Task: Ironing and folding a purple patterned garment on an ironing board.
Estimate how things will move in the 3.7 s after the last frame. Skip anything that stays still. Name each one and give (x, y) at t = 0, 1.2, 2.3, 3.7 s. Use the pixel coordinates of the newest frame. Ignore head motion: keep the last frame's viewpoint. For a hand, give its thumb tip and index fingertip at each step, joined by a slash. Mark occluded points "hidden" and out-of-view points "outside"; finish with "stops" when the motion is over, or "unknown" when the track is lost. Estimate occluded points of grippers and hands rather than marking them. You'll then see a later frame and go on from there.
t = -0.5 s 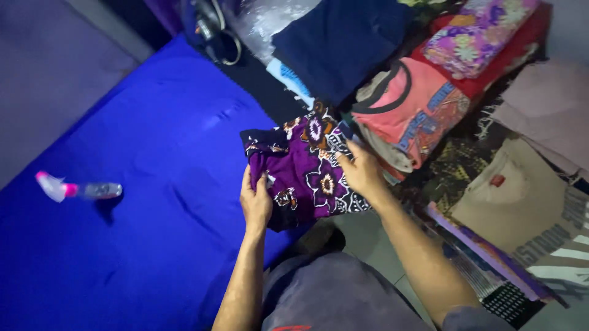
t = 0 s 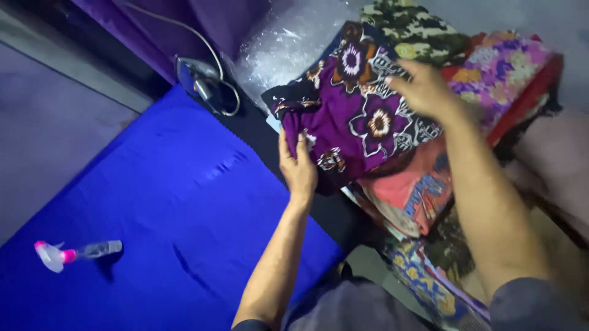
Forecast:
purple floral patterned garment: (354, 109) (346, 67) (283, 166) hidden
left hand: (301, 136)/(287, 124) (321, 130)/(292, 130) outside outside
right hand: (388, 80)/(397, 61) (341, 117)/(347, 102) (270, 303)/(261, 283) outside

